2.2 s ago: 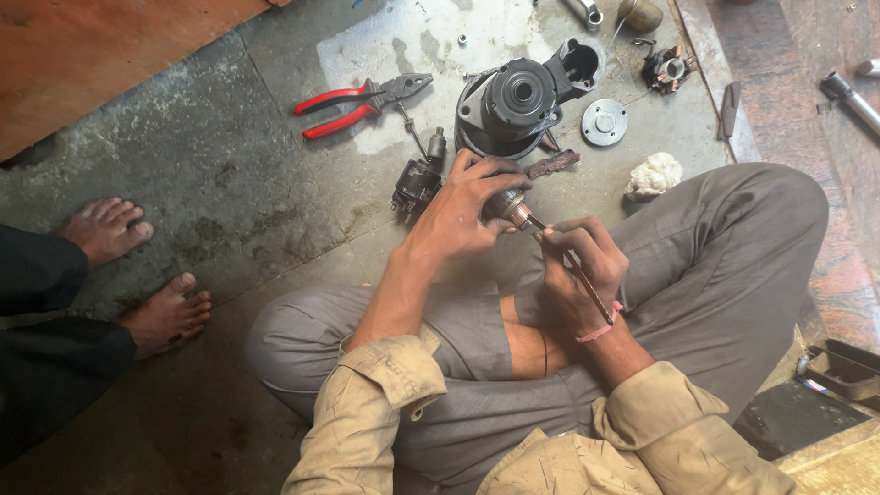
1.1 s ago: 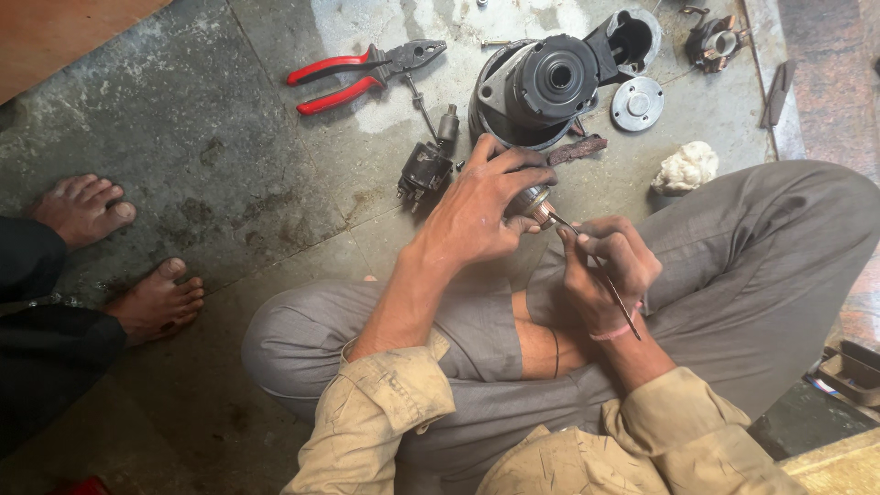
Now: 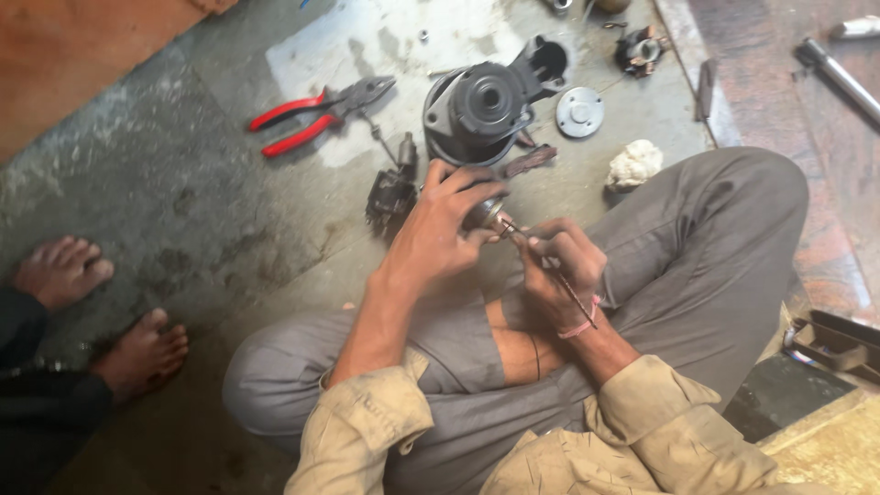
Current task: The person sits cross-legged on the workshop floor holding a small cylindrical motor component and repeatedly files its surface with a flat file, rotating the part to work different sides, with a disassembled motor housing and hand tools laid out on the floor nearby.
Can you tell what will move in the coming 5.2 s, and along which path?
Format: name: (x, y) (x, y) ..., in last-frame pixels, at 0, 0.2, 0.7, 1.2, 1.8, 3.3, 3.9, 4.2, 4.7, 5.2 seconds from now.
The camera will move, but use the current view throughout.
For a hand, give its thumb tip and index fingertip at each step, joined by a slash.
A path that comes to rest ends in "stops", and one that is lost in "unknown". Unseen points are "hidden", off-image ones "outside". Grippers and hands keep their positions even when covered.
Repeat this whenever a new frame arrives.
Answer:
thin red flat file blade: (554, 271) (553, 273) (551, 263) (559, 269) (568, 264) (566, 247) (566, 244) (570, 253) (558, 257) (563, 268)

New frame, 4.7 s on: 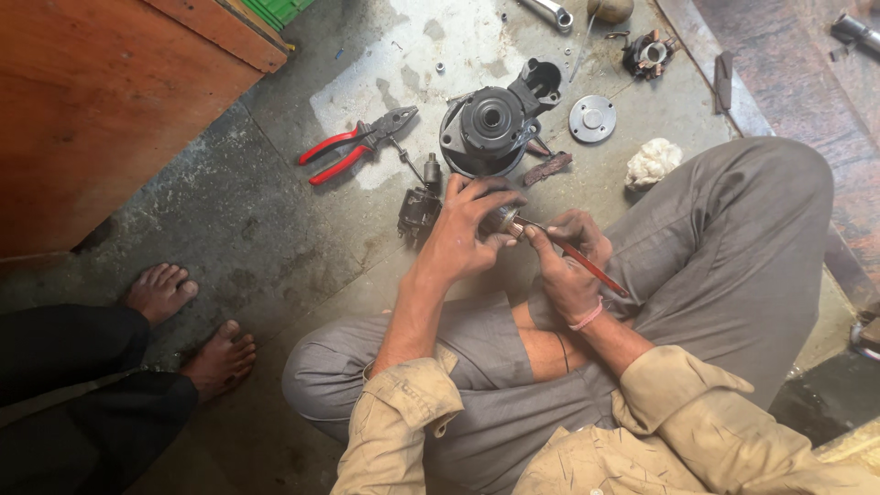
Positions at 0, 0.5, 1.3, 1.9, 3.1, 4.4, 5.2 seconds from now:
thin red flat file blade: (573, 254) (578, 264) (578, 249) (573, 272) (608, 221) (593, 250) (575, 263)
left hand: (512, 246)/(521, 199) (511, 248)/(519, 202) (509, 245)/(522, 199) (509, 245)/(520, 198) (498, 236)/(515, 186) (505, 225)/(513, 186) (513, 234)/(517, 195)
right hand: (530, 230)/(554, 239) (531, 237)/(557, 241) (532, 233)/(556, 236) (537, 242)/(556, 251) (553, 220)/(573, 215) (545, 226)/(564, 229) (537, 236)/(558, 242)

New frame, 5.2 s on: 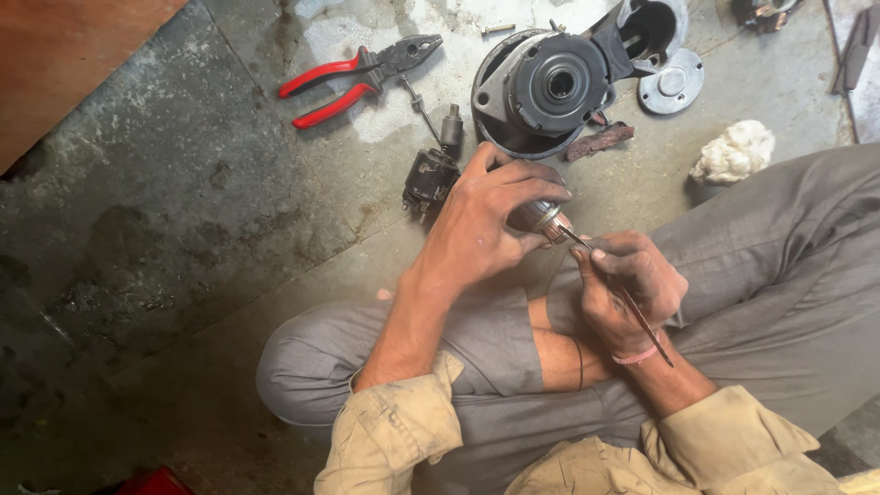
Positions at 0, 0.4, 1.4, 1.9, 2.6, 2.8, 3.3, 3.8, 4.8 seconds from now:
thin red flat file blade: (622, 290) (623, 278) (610, 301) (619, 285) (620, 296) (616, 292) (614, 306) (617, 297) (642, 278)

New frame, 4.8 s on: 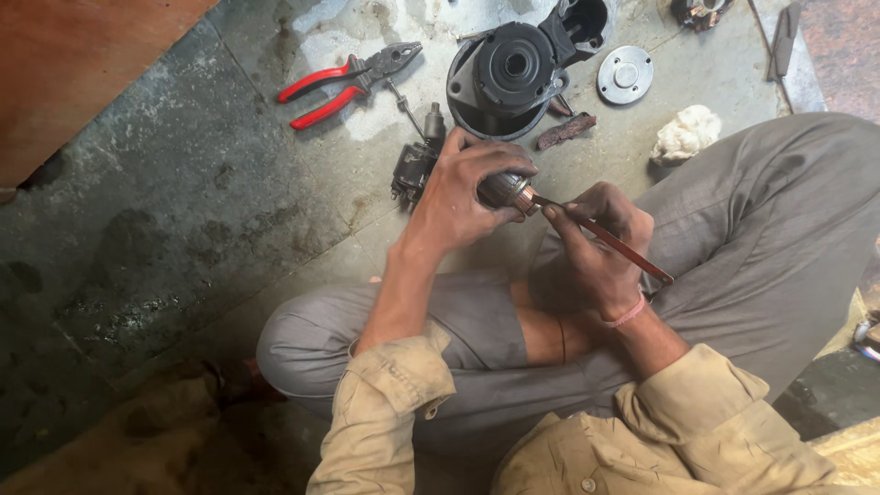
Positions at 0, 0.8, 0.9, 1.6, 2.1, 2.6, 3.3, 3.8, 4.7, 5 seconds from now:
thin red flat file blade: (604, 237) (599, 248) (597, 248) (620, 238) (600, 239) (587, 240) (591, 238) (624, 224) (590, 237) (590, 240)
left hand: (527, 215)/(533, 172) (518, 225)/(530, 174) (519, 224)/(532, 173) (518, 218)/(529, 172) (522, 214)/(527, 170) (522, 212)/(529, 171) (518, 206)/(529, 166) (505, 206)/(531, 149) (496, 203)/(531, 155) (497, 201)/(532, 159)

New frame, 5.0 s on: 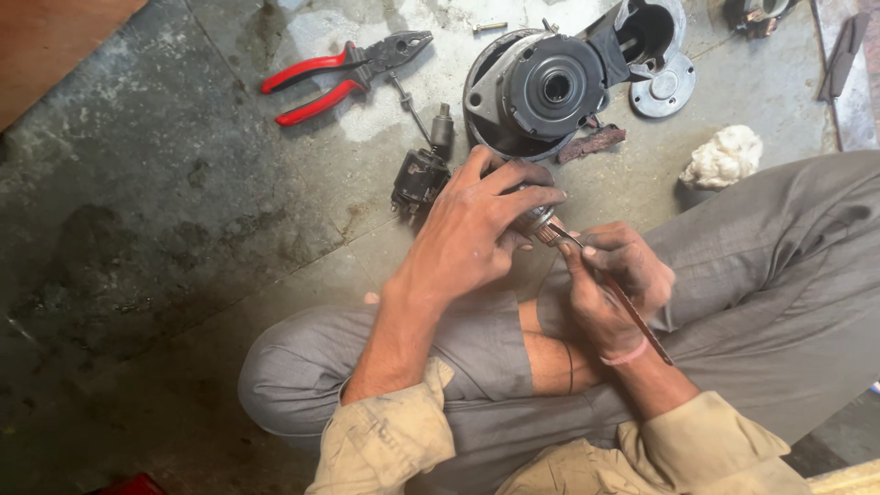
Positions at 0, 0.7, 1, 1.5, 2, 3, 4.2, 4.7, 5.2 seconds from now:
cylindrical motor armature with copper end: (532, 217) (531, 218) (530, 218) (529, 217) (532, 218) (532, 218) hidden (533, 206) (540, 199)
thin red flat file blade: (616, 289) (625, 298) (641, 277) (608, 287) (618, 291) (625, 287) hidden hidden (611, 260)

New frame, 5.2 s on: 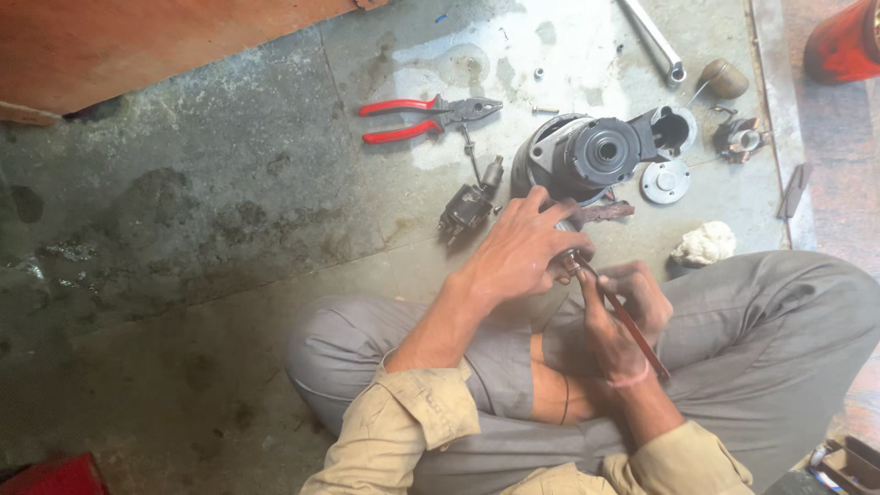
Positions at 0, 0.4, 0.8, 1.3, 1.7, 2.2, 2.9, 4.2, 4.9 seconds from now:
thin red flat file blade: (623, 316) (628, 321) (638, 318) (642, 309) (622, 320) (608, 325) (635, 317) (607, 320) (616, 326)
right hand: (586, 276)/(612, 288) (583, 277)/(608, 291) (591, 281)/(614, 288) (599, 282)/(619, 281) (588, 281)/(607, 294) (587, 285)/(604, 305) (591, 286)/(613, 286) (585, 284)/(599, 303) (590, 287)/(606, 303)

